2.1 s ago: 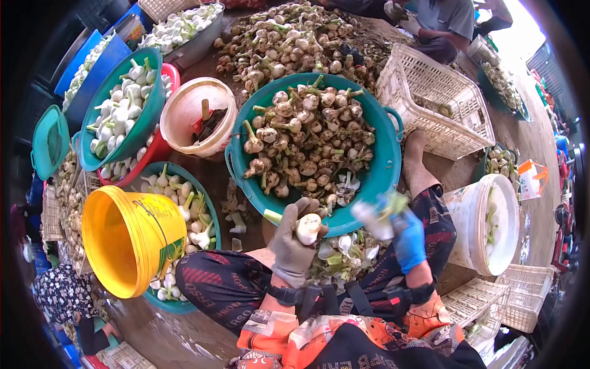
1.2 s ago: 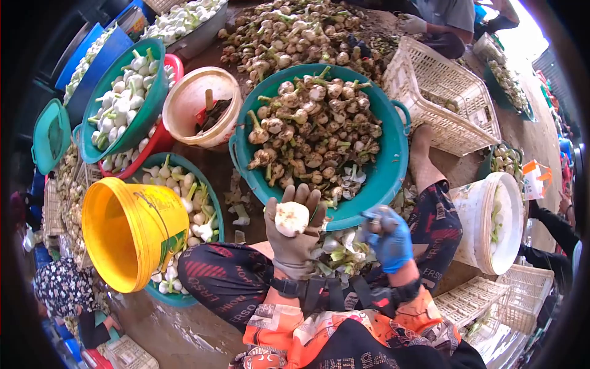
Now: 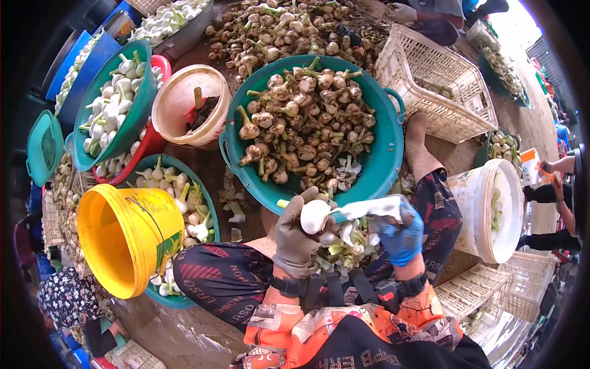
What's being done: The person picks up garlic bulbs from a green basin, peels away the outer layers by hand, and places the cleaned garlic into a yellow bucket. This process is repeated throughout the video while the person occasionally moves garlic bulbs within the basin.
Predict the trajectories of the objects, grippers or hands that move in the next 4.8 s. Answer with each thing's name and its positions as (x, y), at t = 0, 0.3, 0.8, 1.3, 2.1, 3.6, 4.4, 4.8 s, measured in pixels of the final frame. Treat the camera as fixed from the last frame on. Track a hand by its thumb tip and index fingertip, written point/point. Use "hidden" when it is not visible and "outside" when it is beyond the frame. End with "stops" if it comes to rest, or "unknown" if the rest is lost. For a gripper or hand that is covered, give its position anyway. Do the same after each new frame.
garlic bulb with green stem: (314, 217) (301, 213) (298, 210) (296, 204) (317, 224) (322, 236) (291, 218) (144, 102)
garlic bulb with green stem: hidden hidden hidden (326, 157) (327, 206) (341, 209) (291, 183) (137, 78)
small knife: (337, 211) (359, 226) (334, 145) (337, 154) (348, 179) hidden hidden hidden
left hand: (291, 201)/(312, 191) (284, 201)/(298, 187) (273, 191)/(282, 181) (276, 184)/(291, 176) (345, 221)/(321, 187) (320, 212)/(323, 207) (279, 198)/(283, 186) (139, 89)/(136, 82)
right hand: (402, 205)/(391, 201) (362, 242)/(357, 233) (329, 162)/(332, 147) (319, 155)/(324, 153) (346, 187)/(341, 178) (363, 229)/(360, 217) (365, 247)/(359, 241) (339, 240)/(334, 232)

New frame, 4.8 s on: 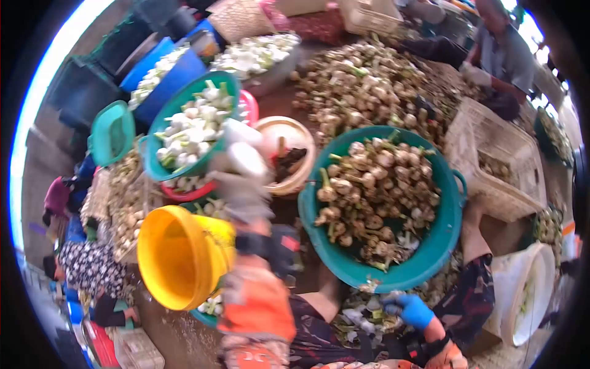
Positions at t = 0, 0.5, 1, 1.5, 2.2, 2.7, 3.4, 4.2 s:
garlic bulb with green stem: hidden hidden (379, 242) (383, 273) (377, 287) (373, 285) (365, 287) (377, 271)
small knife: hidden hidden hidden (403, 250) hidden hidden (379, 294) (395, 271)
left hand: (243, 146)/(240, 138) (359, 220)/(365, 217) (386, 235)/(378, 230) (398, 282)/(383, 254) (384, 279)/(385, 272) (366, 266)/(377, 257) (350, 261)/(371, 247) (371, 262)/(373, 256)
right hand: (385, 310)/(383, 302) (375, 226)/(375, 217) (389, 246)/(393, 234) (393, 270)/(397, 255) (389, 291)/(391, 278) (388, 303)/(397, 281) (391, 302)/(385, 289) (385, 287)/(388, 284)

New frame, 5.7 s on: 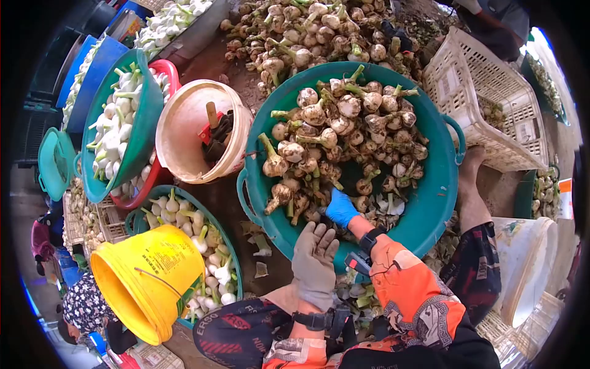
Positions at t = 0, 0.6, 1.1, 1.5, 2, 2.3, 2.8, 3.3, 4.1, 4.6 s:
garlic bulb with green stem: hidden (350, 222) (374, 287) (358, 321) (354, 313) (310, 282) (289, 257) hidden hidden hidden
garlic bulb with green stem: hidden hidden hidden hidden hidden hidden hidden hidden (365, 242) (367, 296)
small knife: hidden hidden (378, 265) hidden hidden hidden hidden hidden (386, 237) hidden
left hand: (305, 233)/(312, 223) (321, 239)/(318, 229) (389, 294)/(366, 261) (345, 309)/(381, 313) (348, 299)/(362, 292) (279, 277)/(309, 261) (265, 257)/(279, 245) (125, 159)/(138, 134) (375, 249)/(363, 227) (385, 302)/(366, 278)
right hand: (317, 208)/(327, 191) (340, 227)/(345, 209) (379, 280)/(379, 266) (392, 283)/(387, 271) (399, 290)/(391, 275) (441, 317)/(433, 302) (387, 325)/(390, 309) (328, 187)/(338, 164) (382, 255)/(373, 239) (383, 277)/(385, 278)

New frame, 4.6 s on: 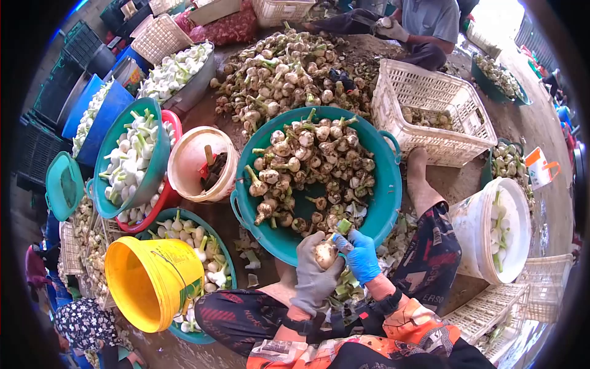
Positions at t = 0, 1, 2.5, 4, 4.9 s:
garlic bulb with green stem: (325, 254) (330, 256) (339, 260) (344, 272) (344, 272)
small knife: hidden hidden (361, 254) (374, 262) hidden
left hand: (341, 258)/(319, 236) (313, 242)/(332, 245) (301, 251)/(336, 239) (336, 287)/(332, 244) (345, 283)/(330, 239)
right hand: (334, 237)/(337, 241) (341, 249)/(343, 237) (363, 258)/(356, 256) (378, 251)/(379, 245) (383, 240)/(377, 237)

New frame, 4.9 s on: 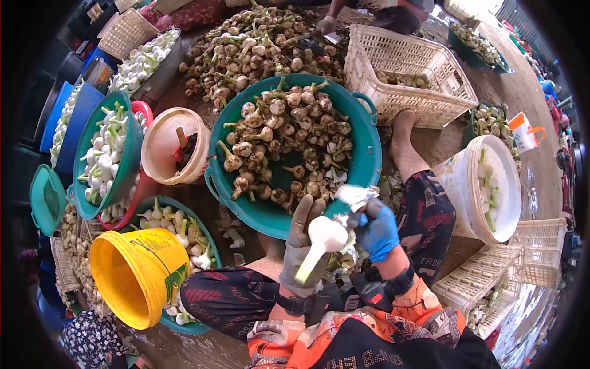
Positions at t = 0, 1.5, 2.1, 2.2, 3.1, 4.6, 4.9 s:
garlic bulb with green stem: hidden (301, 183) (303, 216) (311, 219) (292, 225) (287, 223) (246, 242)
left hand: (329, 247)/(307, 200) (316, 185)/(295, 169) (301, 218)/(306, 202) (287, 222)/(305, 205) (282, 220)/(294, 216) (296, 222)/(297, 214) (237, 230)/(239, 216)
right hand: (365, 199)/(358, 196) (302, 167)/(304, 162) (324, 211)/(318, 203) (330, 202)/(323, 187) (363, 197)/(354, 196) (329, 217)/(327, 224) (364, 225)/(350, 225)

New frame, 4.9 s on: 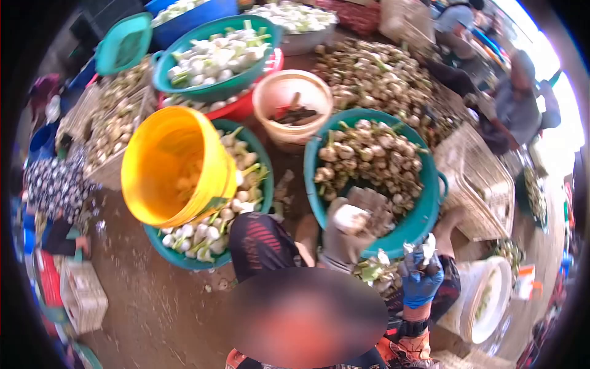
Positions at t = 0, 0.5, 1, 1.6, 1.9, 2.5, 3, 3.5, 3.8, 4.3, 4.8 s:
garlic bulb with green stem: (350, 219) (377, 238) (362, 225) (264, 175) (231, 164) hidden hidden hidden hidden hidden hidden
garlic bulb with green stem: hidden hidden hidden hidden hidden (387, 221) (388, 239) (389, 239) (394, 244) (387, 244) (385, 244)
small knife: hidden (387, 239) (389, 220) (390, 206) (391, 200) (398, 209) (406, 220) hidden hidden hidden hidden
left hand: (350, 204)/(362, 196) (393, 240)/(391, 222) (355, 210)/(367, 206) (259, 170)/(267, 158) (223, 161)/(233, 146) (392, 231)/(390, 206) (400, 247)/(399, 223) (395, 250)/(396, 223) (408, 251)/(409, 240) (393, 256)/(401, 221) (390, 237)/(399, 234)
right hand: (434, 255)/(426, 251) (385, 240)/(387, 231) (383, 277)/(382, 274) (371, 296)/(372, 292) (384, 214)/(387, 202) (401, 211)/(402, 203) (398, 231)/(397, 223) (395, 233)/(395, 230) (401, 238)/(403, 225) (389, 250)/(389, 239) (388, 249)/(388, 241)

